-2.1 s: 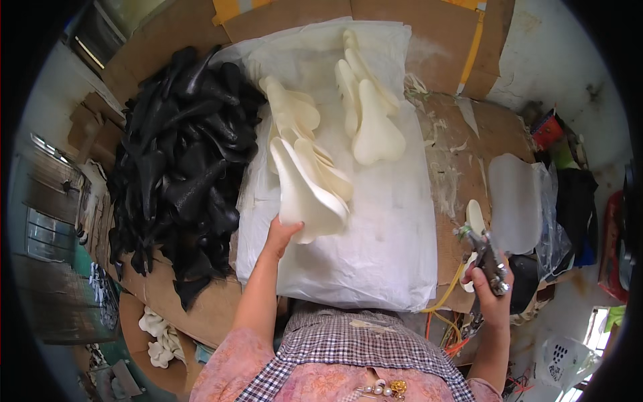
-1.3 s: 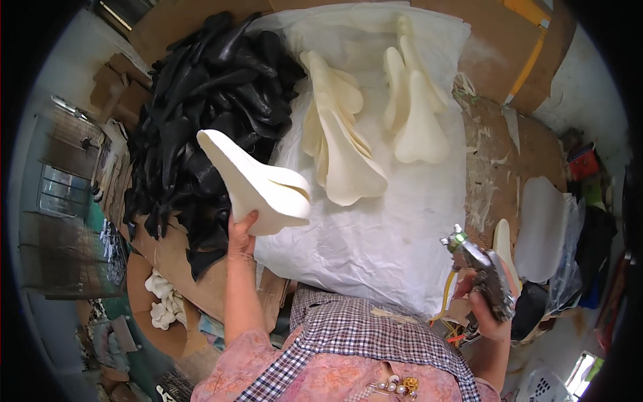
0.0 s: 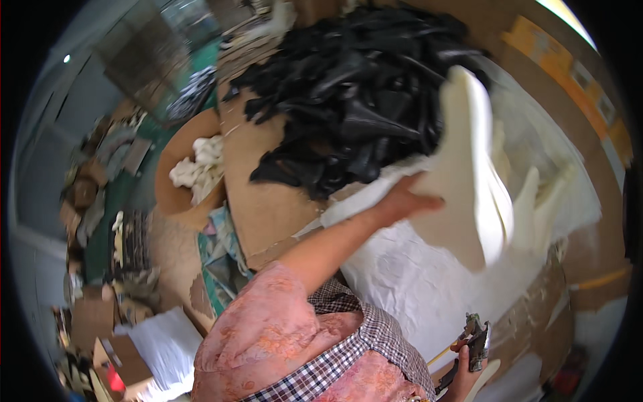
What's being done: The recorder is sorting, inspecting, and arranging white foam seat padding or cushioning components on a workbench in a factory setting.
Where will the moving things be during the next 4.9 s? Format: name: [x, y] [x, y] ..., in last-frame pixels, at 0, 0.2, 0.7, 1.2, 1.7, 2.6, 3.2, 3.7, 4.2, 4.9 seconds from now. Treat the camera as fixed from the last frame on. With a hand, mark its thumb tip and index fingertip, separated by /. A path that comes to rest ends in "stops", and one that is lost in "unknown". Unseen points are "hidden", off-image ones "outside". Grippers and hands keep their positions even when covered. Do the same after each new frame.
metal spray gun: [475, 342] [465, 300] [445, 336] [444, 330] [464, 337] [483, 303] [482, 314] [485, 300] [492, 310] [505, 295]
bunch of white foam saddle pads: [467, 176] [247, 85] hidden hidden hidden hidden hidden hidden hidden hidden
bunch of white foam saddle pads: [463, 212] [463, 212] [463, 212] [450, 182] [414, 198] [399, 192] [410, 190] [418, 175] stops
white foam saddle pad: hidden hidden hidden hidden hidden hidden hidden hidden [447, 237] [437, 256]
left hand: [440, 203]/[440, 186] [231, 104]/[229, 105] [401, 178]/[401, 159] [421, 177]/[425, 171] [386, 198]/[387, 194] [367, 194]/[367, 188] [370, 184]/[380, 185] [414, 163]/[418, 151] [427, 226]/[432, 220] [456, 172]/[463, 155]
right hand: [466, 345]/[473, 335] [452, 308]/[465, 288] [432, 338]/[455, 326] [428, 331]/[456, 321] [448, 339]/[471, 325] [468, 305]/[489, 291] [467, 317]/[489, 304] [469, 305]/[491, 290] [473, 317]/[500, 298] [490, 302]/[510, 287]

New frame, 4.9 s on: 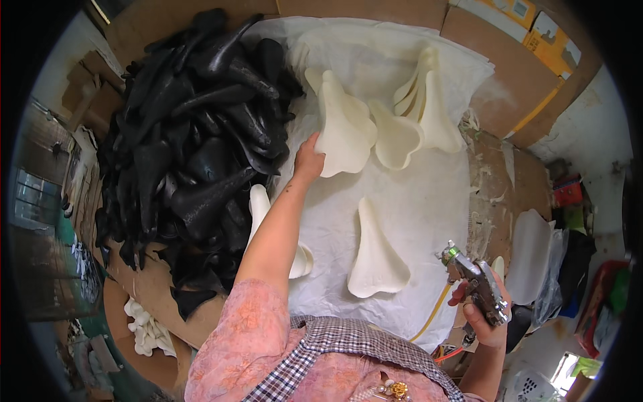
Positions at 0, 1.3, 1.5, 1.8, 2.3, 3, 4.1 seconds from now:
metal spray gun: [477, 281] [493, 185] [497, 204] [504, 246] [500, 287] [534, 299] [494, 358]
bunch of white foam saddle pads: [342, 131] [319, 200] [330, 217] [330, 217] [330, 217] [319, 207] [310, 211]
white foam saddle pad: [396, 138] [396, 138] [396, 138] [387, 139] [396, 154] [394, 238] [394, 238]
left hand: [322, 155]/[316, 132] [296, 216]/[289, 201] [290, 181]/[283, 177] [369, 143]/[362, 143] [370, 161]/[366, 156] [375, 203]/[363, 207] [328, 141]/[319, 146]
right hand: [465, 308]/[476, 263] [478, 202]/[480, 165] [484, 220]/[485, 186] [495, 259]/[499, 228] [487, 308]/[498, 270] [517, 312]/[534, 282] [486, 375]/[497, 341]

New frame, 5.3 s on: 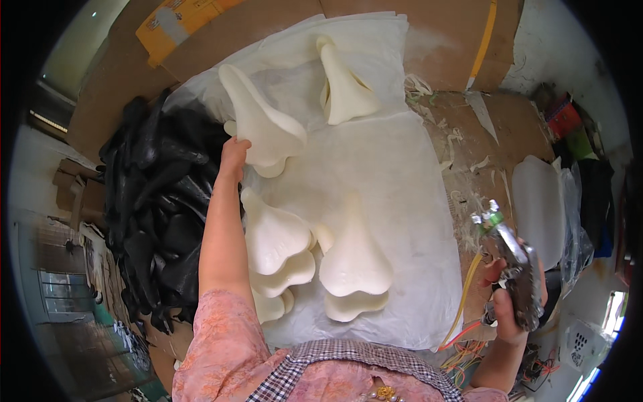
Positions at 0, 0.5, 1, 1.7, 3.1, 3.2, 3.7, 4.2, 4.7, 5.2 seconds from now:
metal spray gun: [516, 266] [493, 263] [483, 257] [488, 250] [439, 249] stops
bunch of white foam saddle pads: [267, 304] [267, 304] [267, 304] [267, 304] [267, 304] [267, 304] [267, 304] [267, 304] [267, 304] [217, 302]
white foam saddle pad: [355, 303] [355, 303] [355, 303] [355, 303] [341, 302] [341, 300] [352, 303] outside hidden hidden
bunch of white foam saddle pads: [277, 246] [277, 246] [277, 246] [277, 246] [289, 262] [290, 259] [292, 263] [211, 361] hidden hidden
white foam saddle pad: [354, 257] [354, 257] [354, 257] [354, 257] [345, 254] [349, 251] [341, 238] [190, 382] hidden hidden
bunch of white foam saddle pads: [345, 88] [348, 95] [262, 114] [277, 129] [276, 240] [280, 233] [265, 250] outside hidden hidden
left hand: [250, 142]/[253, 134] [340, 115]/[338, 106] [242, 136]/[243, 125] [258, 142]/[264, 133] [269, 244]/[247, 228] [271, 243]/[241, 224] [279, 258]/[272, 237] outside/[170, 391] outside/[245, 396] [247, 310]/[260, 302]
right hand: [490, 294]/[510, 243] [477, 283]/[490, 240] [463, 278]/[482, 233] [461, 273]/[482, 223] [361, 268]/[351, 244] [359, 265]/[350, 243] [355, 218]/[339, 231] [195, 361]/[188, 343] [208, 342]/[201, 333] [299, 114]/[316, 99]

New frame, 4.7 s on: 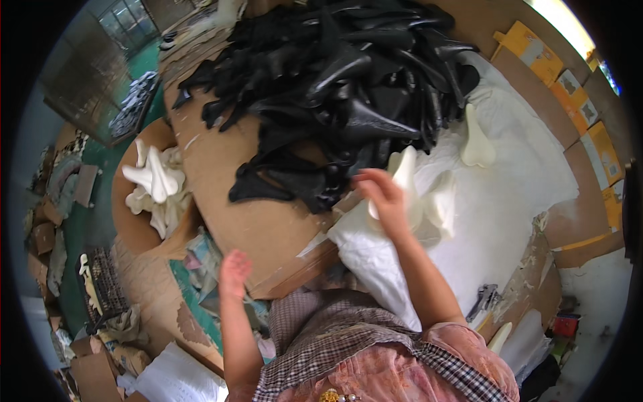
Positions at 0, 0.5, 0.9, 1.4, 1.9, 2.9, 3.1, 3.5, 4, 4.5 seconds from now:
bunch of white foam saddle pads: [404, 191] [407, 190] [431, 199] [304, 258] hidden hidden hidden hidden hidden hidden
white foam saddle pad: [476, 141] [476, 141] [482, 169] [360, 180] hidden hidden hidden hidden hidden hidden
striped woven sack: [206, 269] [206, 269] [206, 269] [206, 269] [206, 269] [227, 297] [229, 300] [221, 321] stops
stack of white foam saddle pads: hidden hidden hidden hidden hidden [214, 324] [214, 324] [239, 325] [248, 322] [245, 325]
left hand: [225, 254]/[234, 252] [353, 199]/[361, 205] [395, 205]/[402, 208] [250, 241]/[267, 224] [215, 343]/[215, 338] [258, 325]/[259, 326] [271, 317]/[272, 318] [305, 310]/[311, 314] [309, 324]/[316, 319] [293, 317]/[301, 317]
right hand: [366, 182]/[364, 170] [491, 156]/[501, 161] [490, 201]/[499, 189] [374, 235]/[386, 221] [220, 306]/[217, 301] [249, 303]/[246, 300] [285, 285]/[287, 283] [265, 280]/[251, 278] [271, 282]/[257, 289] [264, 277]/[259, 281]

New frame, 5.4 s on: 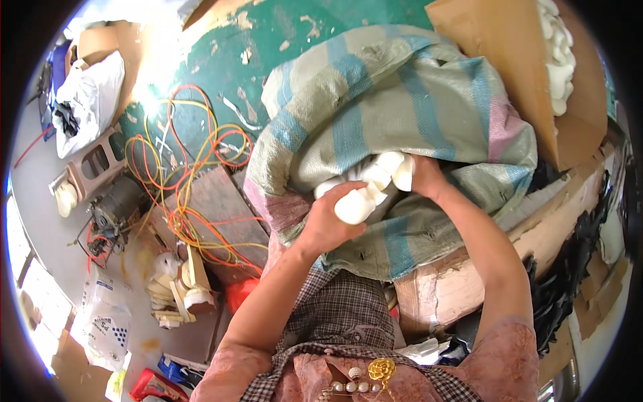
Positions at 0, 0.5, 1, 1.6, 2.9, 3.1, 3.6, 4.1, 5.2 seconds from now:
stack of white foam saddle pads: [370, 186] hidden hidden outside outside stops
bunch of white foam saddle pads: hidden hidden hidden hidden [395, 385] [398, 381] [417, 376] [425, 381] [416, 378]
white foam saddle pad: hidden hidden hidden hidden outside outside [357, 395] [364, 397] [364, 399]
right hand: [396, 172]/[398, 145] [430, 324]/[521, 269] outside outside outside outside [353, 394]/[351, 394] [355, 399]/[355, 398] [366, 387]/[380, 389]

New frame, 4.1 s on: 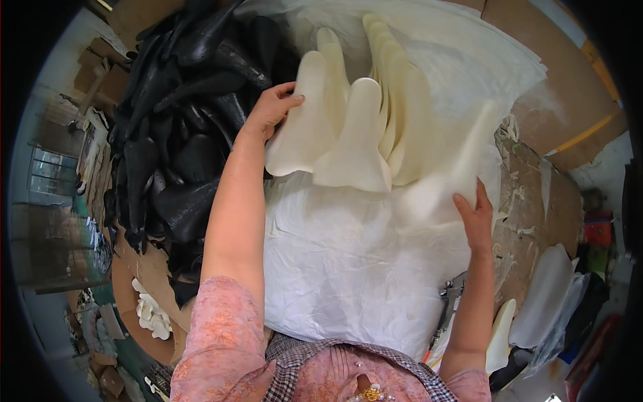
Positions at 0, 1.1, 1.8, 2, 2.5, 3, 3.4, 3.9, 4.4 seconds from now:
bunch of white foam saddle pads: [313, 121] [335, 127] [335, 127] [335, 127] hidden hidden hidden hidden hidden
white foam saddle pad: [450, 179] [434, 214] hidden hidden hidden hidden hidden hidden hidden
stack of white foam saddle pads: hidden hidden hidden [246, 382] [246, 382] [260, 369] [264, 373] [263, 372] [220, 387]
left hand: [306, 99]/[302, 86] [300, 251]/[297, 221] [277, 360]/[276, 357] [272, 386]/[269, 383] [273, 358]/[272, 355] [279, 349]/[277, 346] [284, 361]/[282, 352] [283, 368]/[283, 359] [268, 386]/[262, 381]
right hand: [464, 197]/[470, 180] [391, 256]/[370, 240] [298, 236]/[298, 217] [256, 372]/[249, 370] [316, 354]/[312, 352] [321, 341]/[324, 335] [326, 344]/[335, 344] [324, 355]/[333, 353] [284, 381]/[269, 376]

